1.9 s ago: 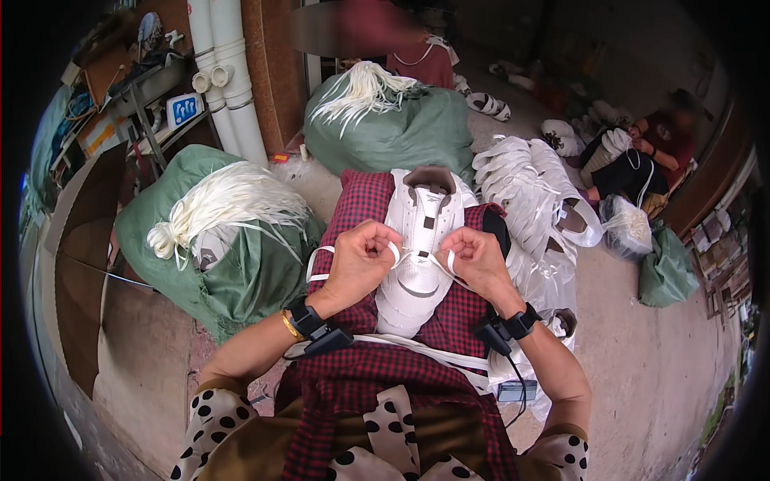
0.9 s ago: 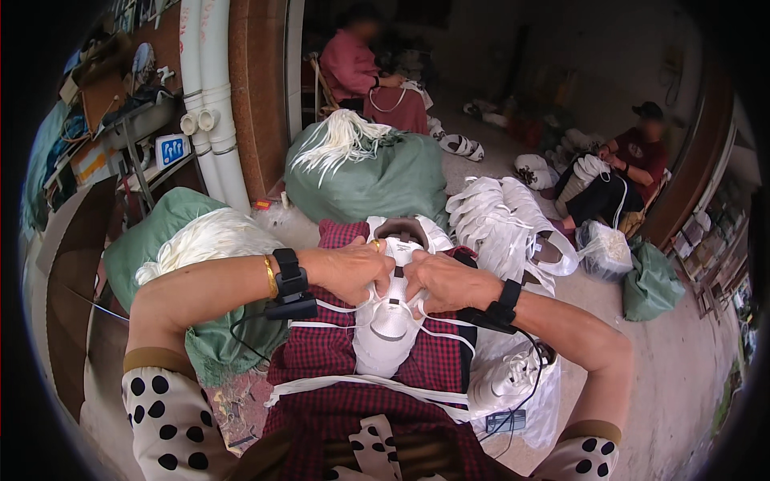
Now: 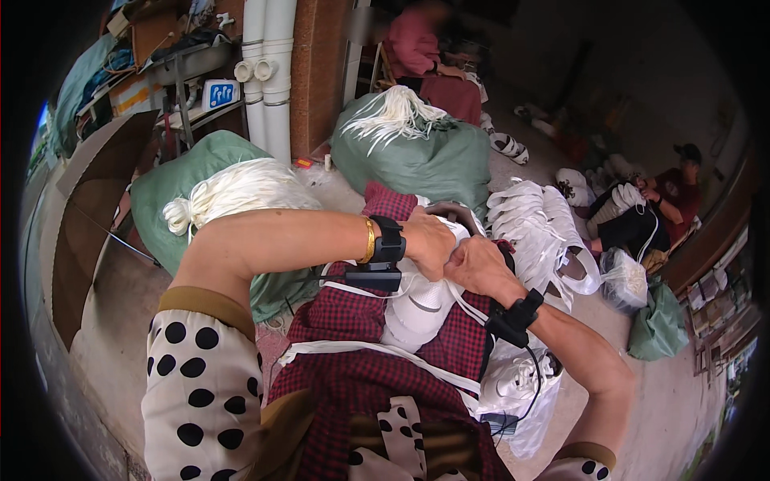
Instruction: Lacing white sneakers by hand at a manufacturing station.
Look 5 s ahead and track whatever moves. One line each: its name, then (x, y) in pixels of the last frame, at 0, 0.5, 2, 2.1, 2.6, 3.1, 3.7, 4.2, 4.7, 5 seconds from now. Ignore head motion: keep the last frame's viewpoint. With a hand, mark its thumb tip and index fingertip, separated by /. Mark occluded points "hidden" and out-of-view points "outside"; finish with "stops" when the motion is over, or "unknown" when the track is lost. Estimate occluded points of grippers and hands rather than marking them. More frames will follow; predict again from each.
white sneaker with brown lining: (426, 284) (424, 283) (431, 278) (431, 278) (428, 284) (441, 279) (431, 280) stops
flat white shoelace: (448, 285) (440, 287) (432, 282) (434, 283) (438, 278) (434, 279) (430, 280) (434, 280) stops
left hand: (424, 271)/(426, 260) (415, 271)/(413, 259) (450, 238)/(456, 232) (455, 244)/(459, 245) (489, 191)/(494, 207) unknown
right hand: (448, 273)/(460, 275) (444, 278)/(444, 274) (467, 233)/(459, 237) (469, 234)/(462, 236) (468, 240)/(450, 249) (473, 261)/(461, 258) (450, 310)/(448, 299) (471, 294)/(474, 285) (443, 192)/(427, 218) (477, 203)/(475, 222)

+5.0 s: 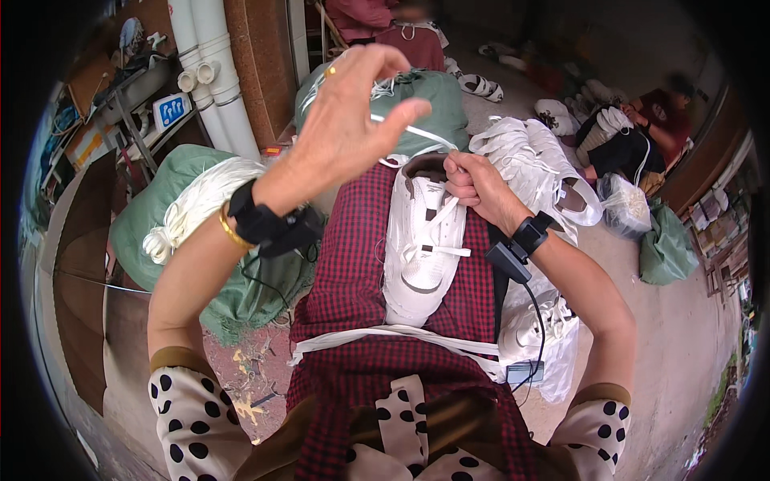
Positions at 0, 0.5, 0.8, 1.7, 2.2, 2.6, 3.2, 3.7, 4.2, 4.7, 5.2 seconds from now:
flat white shoelace: (427, 247) (422, 248) (420, 248) (421, 247) (430, 217) (427, 240) (433, 238) (426, 239) stops
left hand: (424, 108)/(397, 70) (401, 259)/(394, 252) (403, 262)/(397, 232) (397, 253)/(398, 236) (418, 302)/(432, 284) (413, 248)/(411, 237) (422, 228)/(416, 216) (331, 181)/(346, 195) (248, 214)/(245, 218) (387, 233)/(392, 220) (176, 198)/(180, 188)
right hand: (452, 152)/(454, 172) (440, 158)/(445, 179) (435, 157)/(441, 178) (423, 158)/(437, 182) (425, 56)/(443, 76) (492, 80)/(499, 127) (525, 102)/(489, 162) (687, 118)/(669, 141) (568, 240)/(573, 240) (463, 242)/(461, 232) (625, 227)/(624, 223)

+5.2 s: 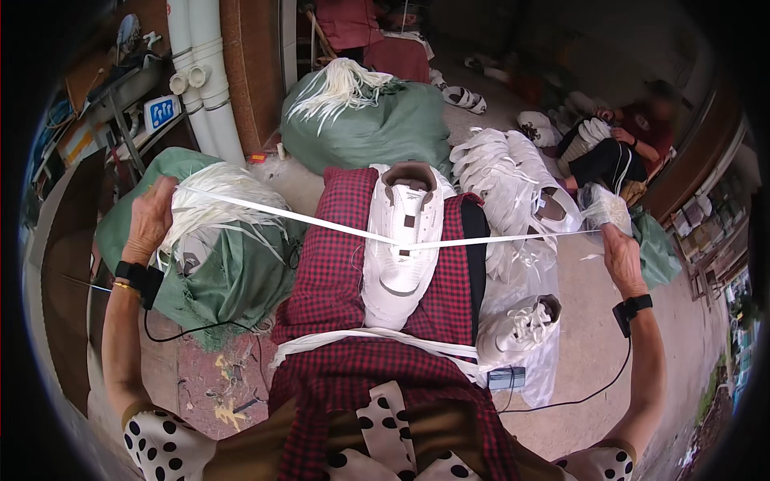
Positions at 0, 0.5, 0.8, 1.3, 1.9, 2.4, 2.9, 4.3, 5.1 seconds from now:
flat white shoelace: (404, 245) (393, 257) (405, 250) (405, 249) (404, 249) (405, 247) (404, 246) (404, 247) (405, 239)
left hand: (169, 194)/(173, 184) (52, 207)/(51, 190) (117, 173)/(129, 155) (376, 228)/(379, 223) (377, 238)/(373, 235) (377, 236)/(398, 224) (370, 233)/(384, 236) (408, 205)/(413, 219) (315, 175)/(317, 161)
right hand: (606, 237)/(606, 233) (708, 270)/(713, 255) (570, 231)/(569, 224) (434, 241)/(437, 241) (422, 244)/(426, 241) (432, 250)/(420, 231) (440, 242)/(423, 242) (413, 245)/(409, 228) (503, 222)/(506, 206)

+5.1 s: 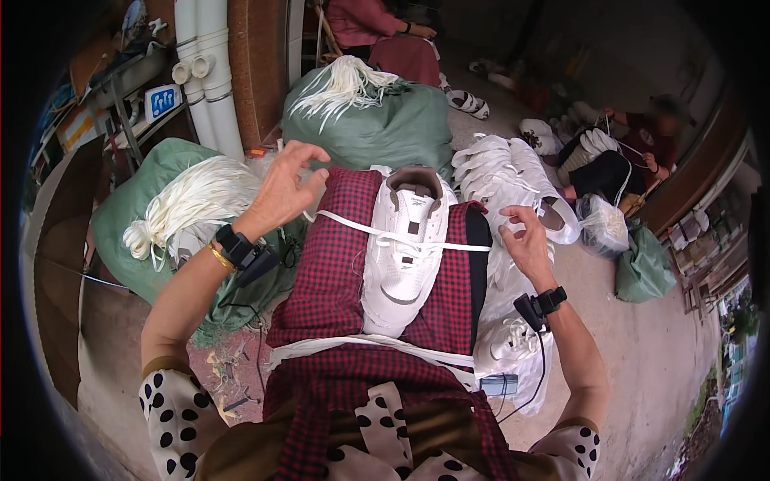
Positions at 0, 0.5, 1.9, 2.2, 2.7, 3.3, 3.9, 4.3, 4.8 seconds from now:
left hand: (319, 174)/(322, 160) (396, 236)/(378, 241) (400, 266)/(391, 238) (398, 263)/(393, 238) (387, 219)/(369, 226) (370, 231)/(373, 206) (392, 233)/(377, 231) (400, 234)/(394, 227) (357, 230)/(348, 225)
right hand: (505, 231)/(509, 215) (445, 251)/(449, 248) (449, 258)/(447, 248) (449, 255)/(449, 251) (451, 243)/(435, 233) (444, 251)/(441, 240) (444, 252)/(432, 245) (443, 254)/(437, 247) (463, 244)/(465, 238)

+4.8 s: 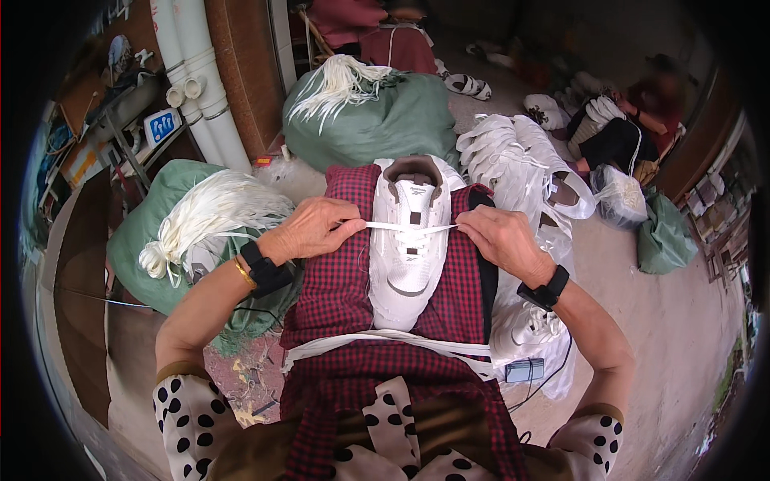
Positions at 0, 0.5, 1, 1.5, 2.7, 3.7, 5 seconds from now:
flat white shoelace: (411, 230) (411, 230) (413, 234) (414, 246) (411, 234) (404, 237) (414, 246)
left hand: (358, 227)/(349, 223) (371, 229)/(380, 209) (196, 173)/(197, 165) (120, 177)/(120, 163) (382, 221)/(386, 216) (384, 224)/(388, 216) (408, 202)/(414, 193)
right hand: (466, 230)/(467, 223) (508, 225)/(509, 219) (637, 222)/(638, 221) (679, 233)/(680, 223) (436, 226)/(431, 215) (402, 224)/(401, 204) (444, 237)/(438, 201)

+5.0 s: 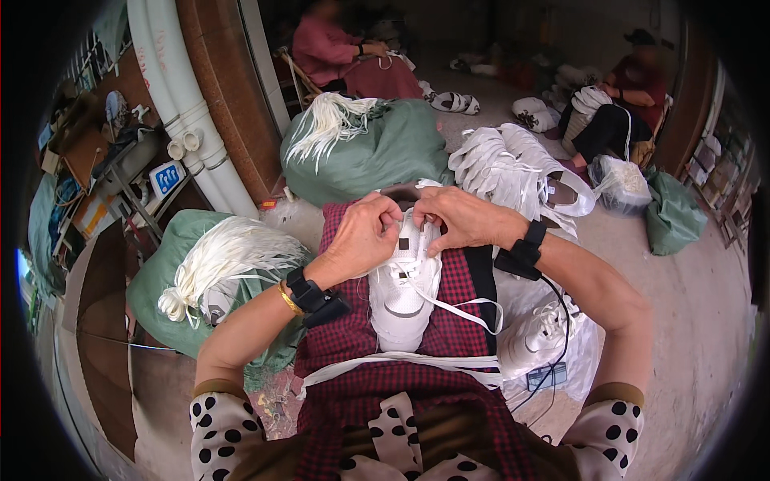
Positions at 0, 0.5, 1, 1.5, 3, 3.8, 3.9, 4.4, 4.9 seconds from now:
left hand: (395, 229)/(401, 219) (409, 212)/(420, 215) (397, 221)/(398, 227) (388, 241)/(387, 244) (397, 252)/(393, 246) (406, 242)/(414, 187) (406, 243)/(413, 190) (403, 248)/(412, 197) (405, 251)/(408, 207)
right hand: (435, 257)/(424, 223) (435, 226)/(449, 223) (417, 197)/(415, 196) (393, 219)/(405, 216) (394, 212)/(395, 210) (404, 212)/(402, 208) (405, 212)/(404, 206) (429, 242)/(427, 224) (429, 245)/(426, 230)

